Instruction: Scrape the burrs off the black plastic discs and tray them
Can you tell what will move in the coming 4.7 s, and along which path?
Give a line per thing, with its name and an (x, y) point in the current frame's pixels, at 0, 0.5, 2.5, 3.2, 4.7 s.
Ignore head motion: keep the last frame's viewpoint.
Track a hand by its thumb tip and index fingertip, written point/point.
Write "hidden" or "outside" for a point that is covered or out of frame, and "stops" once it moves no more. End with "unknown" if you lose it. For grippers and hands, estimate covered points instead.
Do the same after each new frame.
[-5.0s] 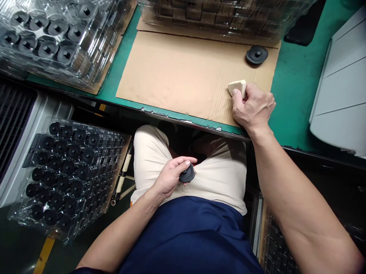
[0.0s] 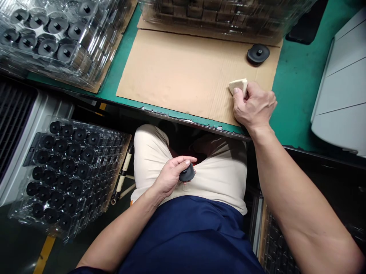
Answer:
black plastic disc: (187, 172) (187, 172) (146, 173) (151, 204) hidden
cream wedge-shaped scraper: (239, 86) (239, 86) (187, 161) (178, 192) (201, 187)
left hand: (194, 159)/(196, 161) (194, 159)/(197, 161) (146, 185)/(144, 154) (152, 215)/(152, 171) unknown
right hand: (236, 90)/(238, 95) (237, 90)/(238, 96) (181, 165)/(187, 168) (179, 214)/(183, 213) (203, 189)/(193, 185)

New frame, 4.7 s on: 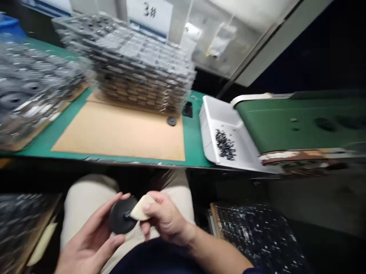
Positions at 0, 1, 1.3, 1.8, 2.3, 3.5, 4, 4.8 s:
black plastic disc: hidden (112, 233) (113, 232) (113, 229) (119, 234) (105, 238) (94, 252) (57, 227)
cream wedge-shaped scraper: (142, 209) (131, 213) (131, 220) (136, 214) (127, 222) (110, 224) (87, 243) (67, 233)
right hand: (140, 206)/(138, 213) (132, 225)/(141, 230) (134, 224)/(143, 230) (141, 219)/(145, 223) (135, 226)/(135, 224) (115, 224)/(117, 223) (100, 234)/(100, 233) (71, 241)/(76, 243)

